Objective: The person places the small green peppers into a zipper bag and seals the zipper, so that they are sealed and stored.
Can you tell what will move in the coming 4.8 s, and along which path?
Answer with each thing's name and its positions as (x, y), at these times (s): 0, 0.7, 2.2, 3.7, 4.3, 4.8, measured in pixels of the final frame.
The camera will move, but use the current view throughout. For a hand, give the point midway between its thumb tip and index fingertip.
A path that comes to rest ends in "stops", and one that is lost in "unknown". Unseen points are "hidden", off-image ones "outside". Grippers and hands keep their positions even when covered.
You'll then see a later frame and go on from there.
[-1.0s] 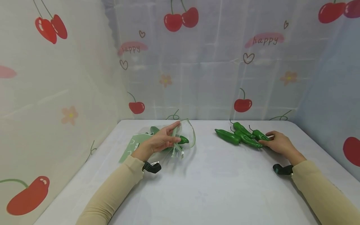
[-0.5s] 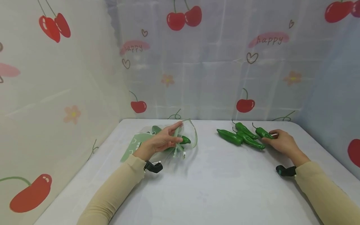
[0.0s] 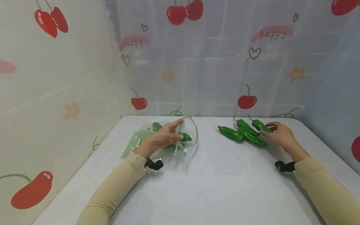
small green pepper: (262, 127) (248, 124) (222, 128) (200, 135) (195, 136) (193, 138)
right hand: (267, 129) (251, 125) (224, 128) (203, 137) (198, 137) (194, 138)

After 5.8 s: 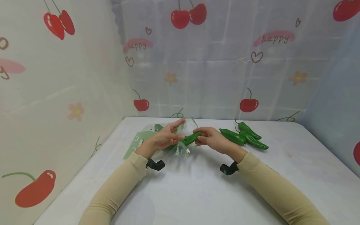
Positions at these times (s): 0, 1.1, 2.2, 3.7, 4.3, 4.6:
small green pepper: (190, 139) (181, 146) stops
right hand: (197, 135) (192, 138) (201, 138) (228, 135) (241, 133) (248, 132)

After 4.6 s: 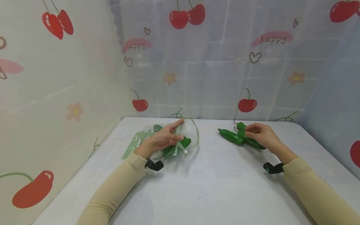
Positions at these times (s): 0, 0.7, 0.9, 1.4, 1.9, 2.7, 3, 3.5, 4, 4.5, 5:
small green pepper: (253, 142) (253, 142) (251, 142) (250, 141) (250, 141) (250, 139) (250, 137) (244, 130) (239, 130) (234, 129) (229, 129)
right hand: (246, 132) (252, 136) (252, 137) (252, 138) (252, 140) (253, 141) (252, 138) (247, 132) (243, 132) (236, 130) (232, 129)

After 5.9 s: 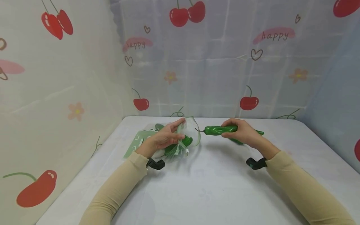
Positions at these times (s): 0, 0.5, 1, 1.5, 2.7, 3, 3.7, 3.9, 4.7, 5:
small green pepper: (180, 146) (180, 145) (178, 146) (172, 148) (168, 150) (167, 149) (166, 150) (167, 150) hidden hidden
small green pepper: (220, 131) (214, 132) (206, 133) (203, 135) (195, 137) (193, 137) (188, 138) (187, 138) (182, 138) (181, 138)
right hand: (223, 131) (217, 133) (208, 135) (206, 136) (196, 137) (196, 137) (196, 134) (195, 136) (193, 135) (193, 133)

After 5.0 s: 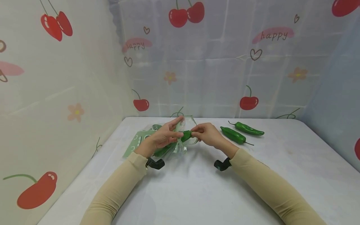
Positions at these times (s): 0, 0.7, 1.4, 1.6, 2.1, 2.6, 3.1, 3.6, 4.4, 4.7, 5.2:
right hand: (193, 134) (188, 136) (191, 135) (194, 135) (204, 133) (215, 133) (222, 132) (229, 131) (233, 135) stops

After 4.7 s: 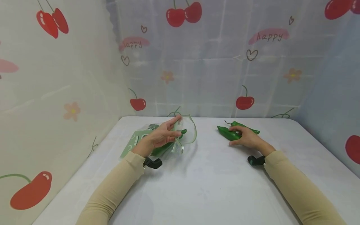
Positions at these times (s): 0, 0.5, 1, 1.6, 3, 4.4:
small green pepper: (229, 134) (230, 133) (230, 134) (228, 131) (217, 125) (199, 127)
right hand: (230, 137) (231, 136) (231, 136) (231, 133) (224, 127) (208, 126)

